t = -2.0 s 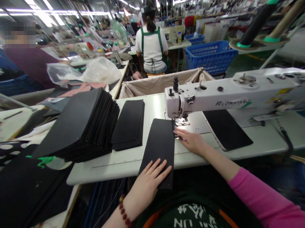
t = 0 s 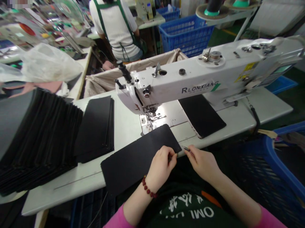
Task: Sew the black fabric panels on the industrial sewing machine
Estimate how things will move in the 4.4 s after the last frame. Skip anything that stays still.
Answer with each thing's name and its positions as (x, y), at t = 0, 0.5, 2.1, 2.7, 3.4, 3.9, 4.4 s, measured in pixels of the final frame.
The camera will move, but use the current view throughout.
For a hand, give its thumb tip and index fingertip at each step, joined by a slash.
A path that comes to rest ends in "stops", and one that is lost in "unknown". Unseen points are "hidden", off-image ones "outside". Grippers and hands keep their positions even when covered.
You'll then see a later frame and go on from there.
black fabric panel: (140, 158) (145, 157) (3, 124) outside stops
black fabric panel: (201, 115) (201, 115) (201, 118) (184, 131) (143, 173) (147, 164) (146, 161)
small thread snips: (187, 149) (177, 157) (205, 141) (180, 175) (156, 133) stops
left hand: (174, 155)/(173, 157) (103, 198)/(115, 177) outside (148, 151)/(155, 142) (145, 151)/(146, 137) (149, 143)/(148, 128) (149, 142)/(148, 128)
right hand: (187, 153)/(189, 156) (175, 160)/(171, 148) (200, 141)/(199, 127) (185, 170)/(174, 166) (158, 133)/(150, 126) stops

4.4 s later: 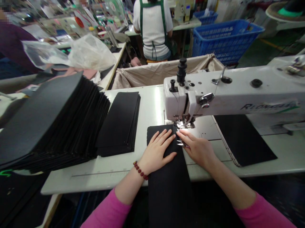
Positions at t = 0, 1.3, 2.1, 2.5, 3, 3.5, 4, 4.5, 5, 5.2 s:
black fabric panel: (168, 174) (166, 151) (163, 128) (160, 119) (158, 111) (157, 107) (158, 107) (156, 112) (144, 175) (152, 177)
small thread snips: (183, 144) (182, 144) (182, 144) (182, 144) (183, 144) (183, 144) (183, 144) (184, 143) (181, 156) (194, 173)
left hand: (175, 153)/(177, 136) (171, 149)/(175, 137) (169, 148)/(173, 137) (169, 147)/(173, 136) (170, 145)/(171, 133) (170, 144)/(171, 130) (170, 144)/(169, 129) (168, 142)/(165, 128) (144, 224)/(168, 192) (139, 224)/(164, 204)
right hand: (186, 145)/(178, 133) (186, 145)/(178, 134) (186, 145)/(178, 134) (187, 145)/(179, 134) (187, 145)/(179, 134) (187, 145)/(179, 133) (187, 145)/(179, 133) (187, 145)/(179, 134) (186, 157)/(176, 145) (198, 175)/(186, 161)

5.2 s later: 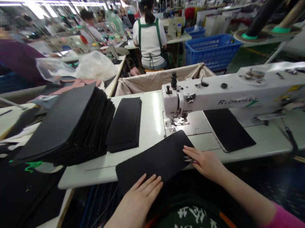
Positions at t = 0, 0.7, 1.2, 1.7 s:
black fabric panel: (155, 161) (166, 160) stops
small thread snips: (189, 159) (214, 169) (214, 166) (206, 165)
left hand: (146, 200)/(166, 184) (202, 166)/(203, 166) (203, 172)/(203, 174) (138, 185)/(149, 175)
right hand: (192, 160)/(182, 150) (217, 174)/(217, 173) (216, 166)/(216, 172) (207, 166)/(199, 160)

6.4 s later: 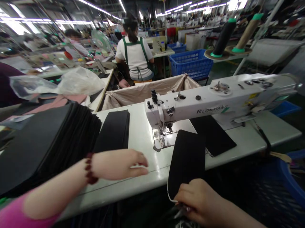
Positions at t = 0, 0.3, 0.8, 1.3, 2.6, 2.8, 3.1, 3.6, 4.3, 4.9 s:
black fabric panel: (187, 166) (176, 182) (158, 194) (159, 178) (156, 175) (157, 170) (155, 163) (153, 150) (150, 134) (145, 125)
small thread snips: (183, 210) outside (168, 146) stops
left hand: (146, 165)/(145, 155) (179, 170)/(178, 151) (162, 164)/(161, 150) (161, 150)/(161, 137) (160, 149)/(161, 137) (159, 149)/(161, 139) (159, 149)/(161, 140) (158, 150)/(161, 141) (157, 149)/(161, 141) (156, 147)/(159, 140)
right hand: (183, 210)/(177, 207) outside (170, 147)/(164, 139) stops

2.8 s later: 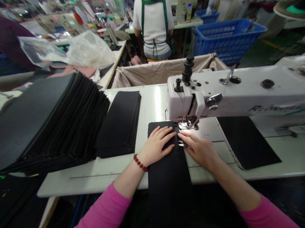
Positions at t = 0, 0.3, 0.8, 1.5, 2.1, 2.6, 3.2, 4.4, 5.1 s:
black fabric panel: (168, 170) (167, 162) (166, 145) (163, 125) (160, 113) (159, 107) (158, 107) (156, 133) (157, 176)
small thread snips: (183, 144) (183, 144) (184, 143) (184, 144) (184, 143) (185, 144) (185, 143) (186, 144) (212, 173)
left hand: (173, 145)/(177, 133) (173, 146)/(177, 134) (172, 146)/(177, 136) (171, 144)/(176, 136) (170, 142)/(175, 134) (170, 140)/(173, 128) (170, 140)/(173, 127) (176, 155)/(170, 137) (163, 203)/(168, 183)
right hand: (186, 145)/(180, 135) (186, 145)/(179, 135) (187, 145)/(179, 135) (187, 145)/(179, 135) (188, 145)/(179, 135) (188, 146)/(180, 135) (188, 146)/(180, 135) (189, 146)/(182, 137) (211, 176)/(201, 162)

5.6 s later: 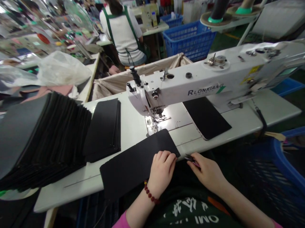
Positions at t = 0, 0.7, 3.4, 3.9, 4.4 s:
black fabric panel: (139, 163) (138, 163) outside stops
black fabric panel: (206, 118) (206, 118) (207, 118) (157, 172) (146, 172)
small thread snips: (191, 160) (182, 158) (218, 139) (161, 195) (158, 132)
right hand: (191, 162)/(191, 163) (185, 160)/(187, 164) (224, 140)/(212, 132) (157, 197)/(151, 192) (161, 133)/(154, 125)

